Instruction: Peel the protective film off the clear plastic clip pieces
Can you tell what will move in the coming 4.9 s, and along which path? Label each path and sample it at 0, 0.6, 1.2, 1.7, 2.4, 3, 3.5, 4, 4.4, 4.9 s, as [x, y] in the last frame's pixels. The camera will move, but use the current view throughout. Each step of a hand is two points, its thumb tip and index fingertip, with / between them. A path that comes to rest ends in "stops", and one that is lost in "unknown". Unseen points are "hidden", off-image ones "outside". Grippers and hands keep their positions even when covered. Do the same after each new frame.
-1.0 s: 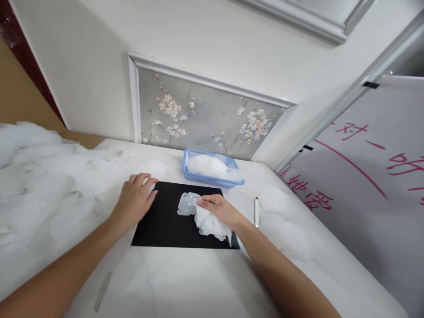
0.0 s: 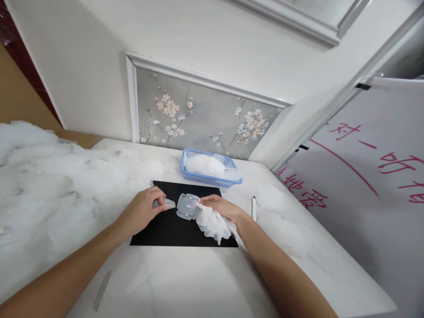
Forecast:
bunch of translucent plastic pieces: [213, 223] [213, 223] [214, 175] [202, 161] [201, 158] [204, 161] stops
clear plastic clip piece: [165, 203] [164, 201] [164, 200] [163, 202] [163, 204] [163, 201] [169, 207] [173, 209] [191, 211] [194, 203]
left hand: [167, 206]/[160, 211] [161, 188]/[159, 192] [154, 180]/[165, 187] [157, 182]/[165, 188] [158, 182]/[168, 189] [155, 180]/[166, 185] [158, 182]/[172, 191] [161, 181]/[177, 192] [164, 184]/[169, 193] [172, 209]/[166, 205]
right hand: [198, 205]/[196, 206] [198, 203]/[197, 207] [209, 162]/[214, 168] [197, 151]/[197, 154] [202, 142]/[202, 146] [215, 151]/[214, 151] [190, 217]/[183, 190] [188, 219]/[185, 191] [199, 195]/[202, 203] [203, 190]/[200, 193]

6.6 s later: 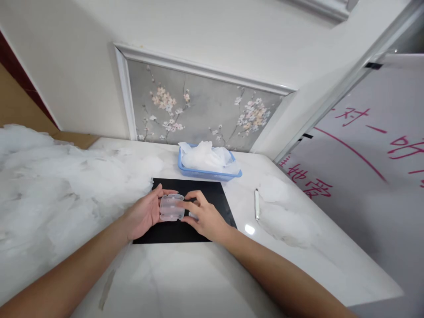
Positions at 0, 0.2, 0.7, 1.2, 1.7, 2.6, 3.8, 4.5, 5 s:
clear plastic clip piece: [172, 208] [185, 200] [190, 200] [191, 200] [195, 195] [188, 200] hidden hidden hidden
clear plastic clip piece: hidden hidden [144, 186] [161, 191] [172, 206] [165, 204] [167, 204] [171, 207] [188, 206]
bunch of translucent plastic pieces: hidden hidden [208, 208] [211, 208] [212, 205] [207, 216] [207, 211] [210, 215] [212, 218]
left hand: [163, 184]/[176, 192] [174, 197]/[189, 207] [149, 186]/[151, 181] [167, 193]/[165, 198] [170, 191]/[174, 194] [166, 184]/[170, 186] [163, 184]/[173, 189] [164, 182]/[177, 189] [144, 196]/[147, 192]
right hand: [183, 217]/[178, 209] [197, 194]/[201, 199] [198, 191]/[198, 194] [200, 191]/[199, 192] [203, 188]/[201, 189] [193, 198]/[194, 199] [199, 192]/[197, 199] [185, 216]/[176, 210] [194, 198]/[189, 197]

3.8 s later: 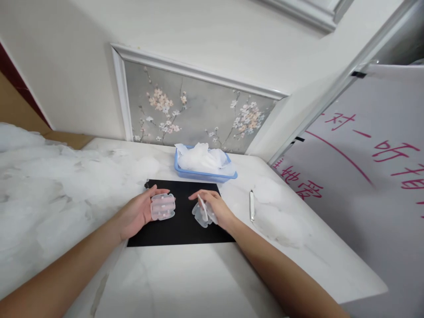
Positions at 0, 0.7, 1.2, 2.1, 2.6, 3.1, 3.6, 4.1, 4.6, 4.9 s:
clear plastic clip piece: [163, 207] [167, 209] [184, 209] [181, 215] [182, 209] [165, 238] [161, 232] [156, 226] [175, 208] [177, 207]
bunch of translucent plastic pieces: [203, 213] [206, 217] [208, 220] [207, 227] [207, 222] [200, 254] [197, 249] [194, 244] [197, 216] [200, 216]
clear plastic clip piece: hidden hidden hidden hidden hidden hidden hidden hidden [140, 200] [147, 189]
left hand: [159, 185]/[169, 191] [160, 184]/[173, 191] [140, 198]/[142, 194] [178, 215]/[178, 212] [171, 236]/[165, 251] unknown
right hand: [196, 194]/[193, 201] [180, 218]/[171, 212] [191, 200]/[185, 199] [188, 206]/[186, 206] [190, 202]/[190, 202] [176, 224]/[180, 225] outside [162, 218]/[168, 214] [179, 196]/[176, 198] [182, 197]/[177, 197]

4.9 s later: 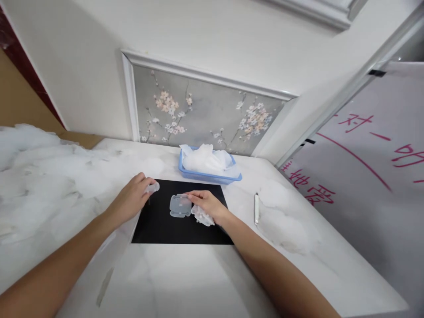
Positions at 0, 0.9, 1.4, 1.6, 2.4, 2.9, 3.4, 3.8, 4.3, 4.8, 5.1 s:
bunch of translucent plastic pieces: [203, 216] [209, 212] [200, 217] [195, 222] [206, 219] [205, 221] [201, 214] [192, 227] [209, 221] [208, 222] [205, 218]
clear plastic clip piece: [152, 187] [161, 197] [164, 199] [166, 200] [180, 206] [181, 206] hidden hidden hidden hidden hidden
clear plastic clip piece: hidden [143, 222] [143, 222] [142, 222] [142, 221] [153, 194] [165, 203] [170, 201] [179, 206] [183, 208] hidden
clear plastic clip piece: hidden hidden hidden hidden hidden hidden hidden hidden hidden [146, 186] [166, 200]
left hand: [151, 191]/[154, 187] [150, 178]/[165, 184] [149, 175]/[170, 183] [149, 175]/[171, 183] [140, 216]/[144, 213] [158, 186]/[158, 185] [155, 180]/[170, 189] [162, 183]/[172, 190] [142, 197]/[140, 191] [148, 185]/[146, 191] [164, 190]/[165, 192]
right hand: [186, 196]/[180, 196] [193, 196]/[188, 193] [186, 201]/[189, 196] [179, 212]/[178, 200] [189, 204]/[185, 200] [189, 203]/[185, 199] [187, 197]/[192, 197] [179, 205]/[177, 205] [187, 204]/[184, 200] [189, 201]/[186, 198] [189, 196]/[200, 204]

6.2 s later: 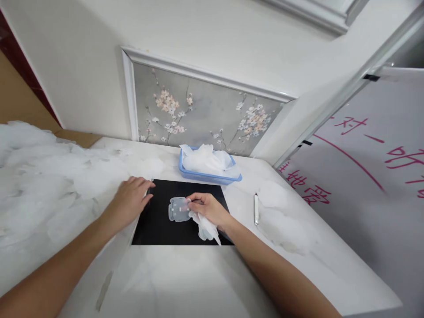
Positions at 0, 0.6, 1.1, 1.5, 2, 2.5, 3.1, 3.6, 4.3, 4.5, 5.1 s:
bunch of translucent plastic pieces: [207, 227] [210, 226] [209, 223] [205, 221] [203, 224] [209, 223] [210, 225] [202, 221] [196, 224] [196, 228] [213, 222]
clear plastic clip piece: hidden hidden [162, 201] [167, 204] [180, 201] [183, 203] [182, 206] hidden hidden hidden hidden
clear plastic clip piece: hidden hidden hidden hidden hidden hidden [151, 204] [165, 203] [170, 205] [171, 204] [185, 205]
left hand: [153, 195]/[156, 190] [143, 182]/[136, 190] [160, 186]/[161, 193] [161, 186]/[170, 192] [158, 202]/[159, 198] [138, 211]/[143, 203] [158, 195]/[149, 202] [161, 185]/[167, 191] [159, 180]/[172, 189] [161, 182]/[173, 189] [130, 203]/[137, 201]
right hand: [185, 205]/[185, 204] [187, 207]/[185, 201] [190, 200]/[187, 197] [187, 204]/[185, 196] [187, 202]/[191, 204] [190, 203]/[187, 197] [191, 207]/[186, 199] [186, 203]/[189, 198] [176, 220]/[178, 203] [179, 213]/[179, 210] [194, 201]/[190, 196]

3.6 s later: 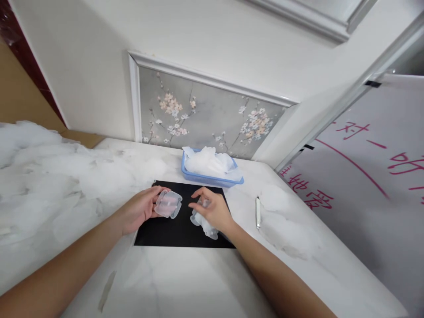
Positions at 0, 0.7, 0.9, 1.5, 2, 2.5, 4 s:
bunch of translucent plastic pieces: [205, 223] [198, 226] [199, 229] [216, 224] [216, 224] [209, 222] [214, 227]
clear plastic clip piece: [168, 204] [173, 205] [174, 204] [188, 206] [188, 208] hidden hidden
clear plastic clip piece: hidden hidden hidden hidden hidden [169, 208] [182, 204]
left hand: [165, 186]/[171, 192] [163, 181]/[175, 190] [165, 183]/[176, 191] [133, 203]/[140, 202] [140, 192]/[139, 198] [171, 195]/[166, 197] [137, 193]/[135, 200]
right hand: [188, 204]/[192, 199] [179, 221]/[181, 204] [182, 214]/[182, 211] [196, 203]/[192, 198] [196, 203]/[190, 196] [193, 197]/[191, 198] [193, 200]/[187, 205]

